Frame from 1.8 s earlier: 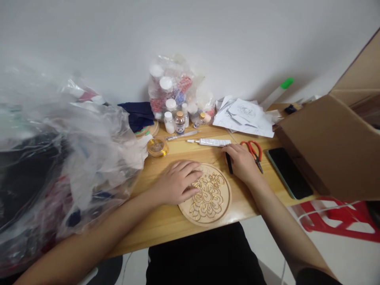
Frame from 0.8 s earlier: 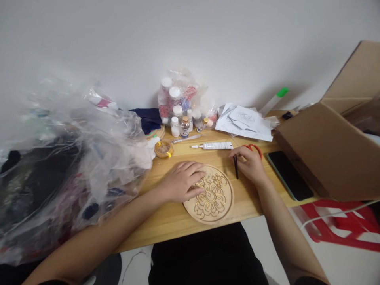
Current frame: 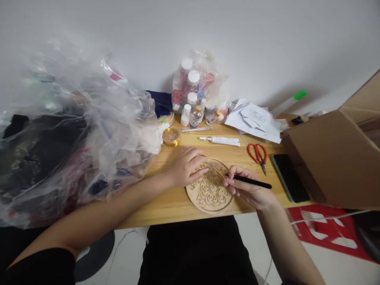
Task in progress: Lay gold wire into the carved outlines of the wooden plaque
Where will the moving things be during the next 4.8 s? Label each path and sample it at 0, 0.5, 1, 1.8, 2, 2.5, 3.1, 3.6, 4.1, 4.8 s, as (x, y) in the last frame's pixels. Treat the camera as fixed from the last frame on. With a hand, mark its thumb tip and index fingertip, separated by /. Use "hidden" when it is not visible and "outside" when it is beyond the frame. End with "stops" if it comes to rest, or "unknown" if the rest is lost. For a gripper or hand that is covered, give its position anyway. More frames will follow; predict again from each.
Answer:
black tweezers: (249, 180) (251, 183) (250, 184) (260, 192) (260, 194) (256, 194) (254, 190) (252, 187) (251, 187) (251, 191)
thin gold wire strand: (227, 177) (228, 178) (227, 179) (237, 183) (237, 185) (236, 182) (234, 180) stops
left hand: (208, 170)/(207, 164) (208, 169)/(205, 167) (205, 165)/(203, 169) (209, 173)/(207, 167) (209, 178)/(211, 168) (210, 180)/(210, 168) (209, 175)/(206, 168) (205, 172)/(206, 170) (206, 174)/(207, 170) (208, 176)/(207, 169)
right hand: (226, 181)/(231, 179) (229, 179)/(232, 179) (228, 180)/(231, 180) (236, 183)/(240, 185) (241, 184)/(243, 185) (237, 182)/(237, 183) (234, 181)/(234, 182) stops

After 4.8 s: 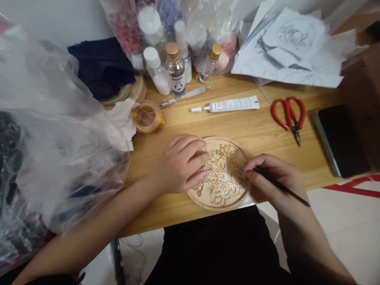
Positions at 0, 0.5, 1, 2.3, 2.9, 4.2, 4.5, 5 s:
black tweezers: (280, 185) (279, 186) (276, 186) (276, 188) (278, 185) (270, 177) stops
right hand: (246, 170)/(246, 172) (246, 172)/(245, 173) (245, 172)/(244, 173) (245, 173)/(244, 174) (244, 170)/(243, 170) (237, 168)/(242, 164) stops

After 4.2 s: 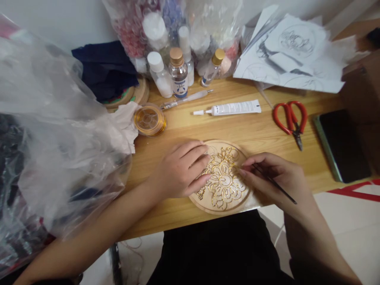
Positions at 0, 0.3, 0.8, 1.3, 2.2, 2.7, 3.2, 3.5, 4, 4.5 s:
black tweezers: (273, 182) (272, 182) (272, 182) (272, 182) (247, 154) (239, 156) (239, 156) (238, 157) (236, 158) (267, 147)
thin gold wire strand: (243, 176) (244, 176) (244, 176) (244, 177) (248, 186) (243, 182) (242, 182) (242, 183) (237, 206) (240, 203)
right hand: (239, 172)/(244, 168) (239, 172)/(244, 169) (239, 172)/(243, 168) (239, 173)/(242, 167) (224, 160)/(216, 154) (218, 158)/(213, 157) (218, 158)/(212, 156) (218, 158)/(212, 157) (214, 157)/(211, 159) (232, 152)/(230, 149)

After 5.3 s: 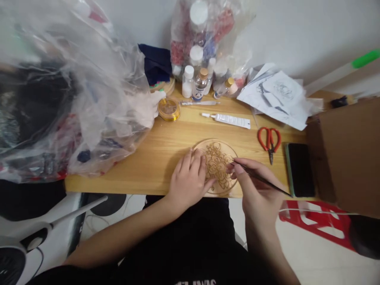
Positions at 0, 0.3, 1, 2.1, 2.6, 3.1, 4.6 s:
black tweezers: (260, 177) (246, 172) (222, 164) (218, 162) (220, 162) (219, 162) (225, 157)
thin gold wire strand: hidden hidden hidden hidden hidden (218, 137) (213, 131)

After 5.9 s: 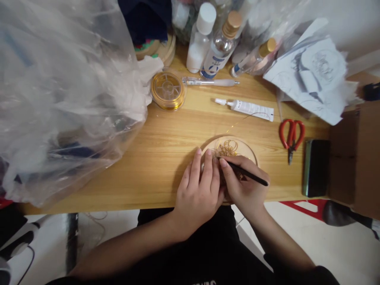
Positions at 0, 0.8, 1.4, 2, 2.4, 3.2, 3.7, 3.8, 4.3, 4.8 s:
black tweezers: (242, 171) (244, 170) (244, 170) (240, 174) (258, 172) (284, 195) (260, 158) (260, 157) stops
thin gold wire strand: (237, 123) (235, 126) (235, 126) (233, 123) (247, 129) (282, 144) (267, 133) (267, 131) (264, 131) (264, 133)
left hand: (226, 185)/(217, 159) (224, 184)/(216, 158) (223, 183)/(216, 158) (224, 183)/(216, 158) (226, 184)/(216, 159) (213, 184)/(221, 160) stops
right hand: (223, 163)/(220, 161) (222, 161)/(220, 160) (222, 162)/(220, 160) (221, 165)/(219, 161) (235, 160)/(236, 155) (260, 184)/(254, 177) (243, 160)/(233, 159) (243, 159)/(233, 160) (240, 160)/(230, 159) (238, 160)/(230, 158)

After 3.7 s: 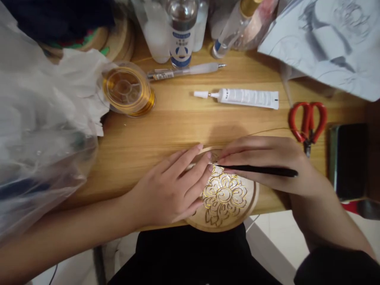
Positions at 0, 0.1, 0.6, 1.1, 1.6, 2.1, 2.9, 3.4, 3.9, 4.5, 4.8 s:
black tweezers: (256, 169) (256, 167) (252, 167) (252, 166) (253, 171) (243, 185) (240, 180) (242, 181) hidden (252, 171) (249, 174)
right hand: (234, 171)/(219, 172) (233, 170)/(219, 172) (229, 171)/(215, 171) (228, 170)/(215, 171) (226, 173)/(215, 171) (220, 175)/(213, 173) (216, 175)/(210, 173) (216, 170)/(212, 169) (328, 190)/(338, 187) (221, 169)/(217, 168) (219, 168)/(216, 168)

